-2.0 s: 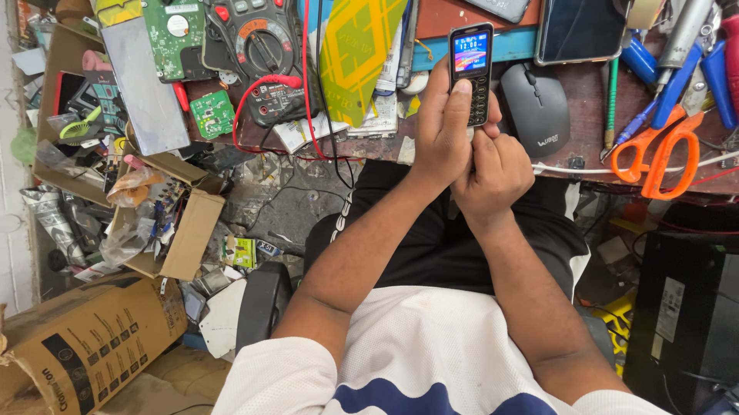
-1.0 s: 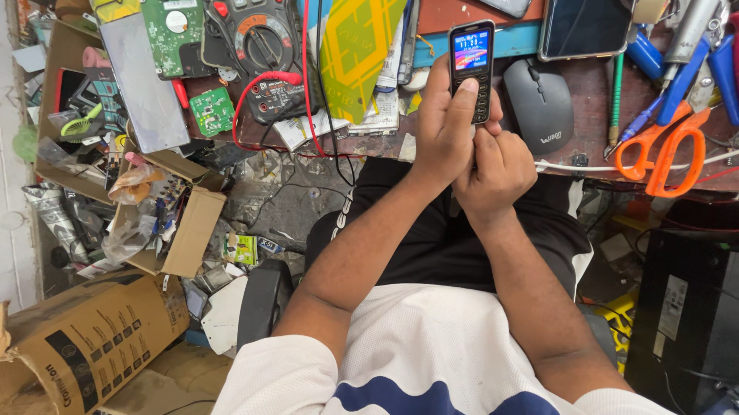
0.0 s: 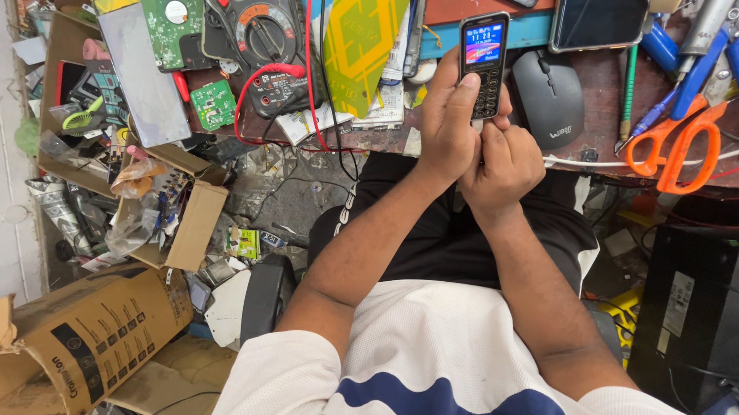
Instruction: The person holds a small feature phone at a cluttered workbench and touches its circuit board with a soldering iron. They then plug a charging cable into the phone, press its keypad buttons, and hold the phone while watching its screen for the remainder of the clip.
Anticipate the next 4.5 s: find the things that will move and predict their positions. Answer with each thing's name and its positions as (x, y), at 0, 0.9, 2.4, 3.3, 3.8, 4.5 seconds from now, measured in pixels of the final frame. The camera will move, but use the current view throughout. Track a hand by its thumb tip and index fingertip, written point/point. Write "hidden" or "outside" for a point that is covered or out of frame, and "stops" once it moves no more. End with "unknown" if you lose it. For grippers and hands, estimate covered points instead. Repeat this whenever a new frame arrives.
left hand: (472, 80)/(491, 44) (495, 82)/(491, 48) (491, 78)/(489, 43) stops

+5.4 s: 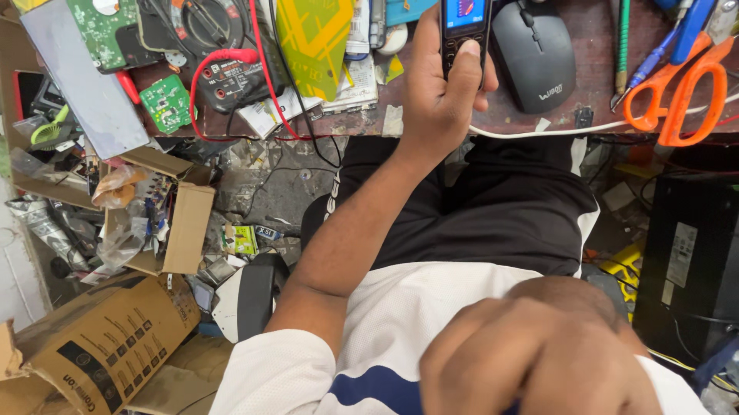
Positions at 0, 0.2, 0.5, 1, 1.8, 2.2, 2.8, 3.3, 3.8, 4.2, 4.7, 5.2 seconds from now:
black feature phone: (465, 30) (470, 29) (470, 33) (470, 34) (472, 41) (467, 37) (466, 37) (467, 43) (465, 37) (464, 39) (471, 48) (464, 46)
left hand: (471, 48)/(468, 1) (476, 48)/outside (479, 51)/outside (478, 55)/outside (486, 58)/(477, 25) (486, 51)/(467, 8) (481, 61)/(463, 14) (455, 57)/(466, 15) (477, 60)/(461, 10) (477, 61)/(465, 16) (451, 62)/(466, 22) (473, 64)/(464, 23)
right hand: outside outside/(585, 407) outside (505, 369)/(458, 341) (296, 214)/(295, 199) (345, 150)/(350, 150) (345, 160)/(349, 158) (342, 163)/(346, 161) (346, 163)/(352, 160) (345, 163)/(352, 160) (346, 172)/(349, 169) (348, 171)/(354, 169)

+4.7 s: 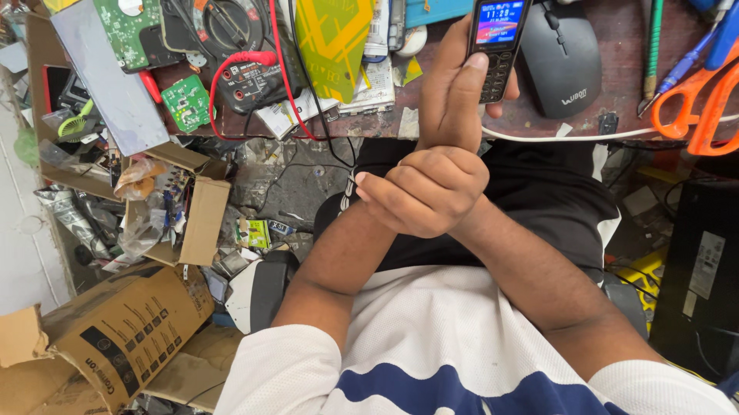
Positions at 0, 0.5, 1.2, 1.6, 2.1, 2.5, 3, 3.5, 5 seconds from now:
left hand: (476, 61)/(492, 19) (498, 63)/(490, 19) (502, 64)/(497, 23) (501, 67)/(497, 27) (501, 71)/(497, 27) (508, 70)/(503, 41) (500, 78)/(498, 36) (494, 66)/(504, 27) (506, 76)/(499, 37)

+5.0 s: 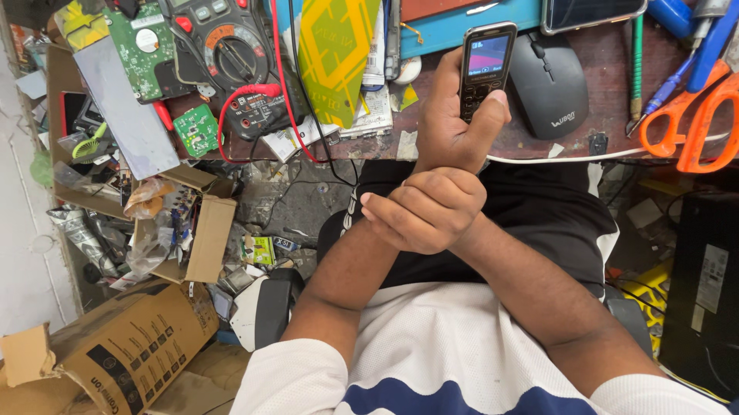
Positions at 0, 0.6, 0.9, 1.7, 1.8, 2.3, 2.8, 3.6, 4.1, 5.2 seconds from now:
black feature phone: (485, 73) (493, 67) (489, 73) (470, 72) (469, 72) (469, 71) (482, 70) (484, 73) stops
left hand: (499, 97)/(491, 61) (504, 92)/(502, 67) (501, 93)/(498, 63) (488, 86)/(485, 68) (487, 86)/(482, 64) (486, 87)/(485, 71) (486, 95)/(488, 48) (471, 89)/(492, 56) (474, 86)/(491, 48) (497, 100)/(498, 65)

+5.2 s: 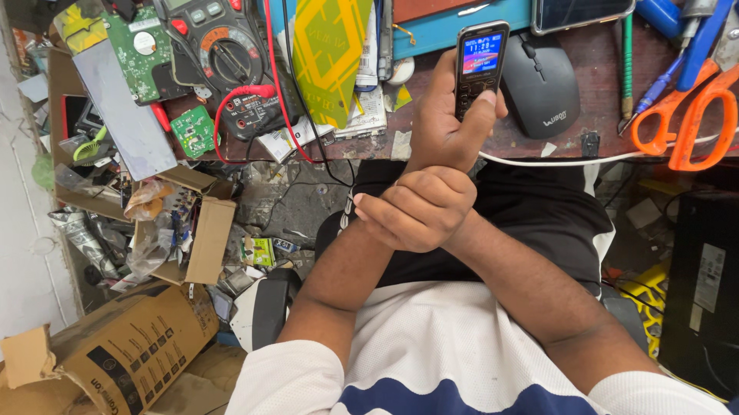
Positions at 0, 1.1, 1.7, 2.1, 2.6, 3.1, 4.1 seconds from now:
left hand: (489, 96)/(489, 61) (491, 91)/(491, 67) (482, 92)/(488, 57) (489, 95)/(488, 70) (482, 93)/(486, 77) (479, 92)/(488, 63) (479, 91)/(488, 82)

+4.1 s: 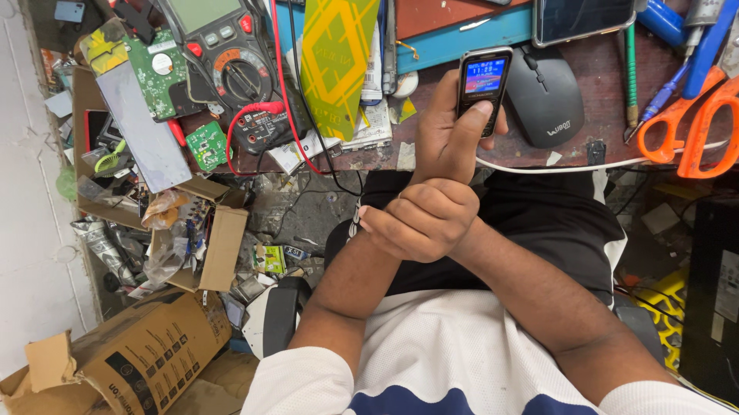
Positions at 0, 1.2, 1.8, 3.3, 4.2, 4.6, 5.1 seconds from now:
black feature phone: (483, 90) (476, 90) (500, 73) (486, 85) (504, 85) stops
left hand: (484, 103)/(493, 94) (492, 108)/(488, 85) (516, 91)/(507, 64) (457, 84)/(488, 53) (474, 84)/(495, 55) (473, 89)/(496, 67) (478, 103)/(493, 70)
right hand: (367, 212)/(369, 205) (366, 210)/(370, 205) (412, 196)/(413, 182) (498, 105)/(490, 68) (479, 110)/(484, 92) (478, 110)/(481, 87) (486, 111)/(482, 88)

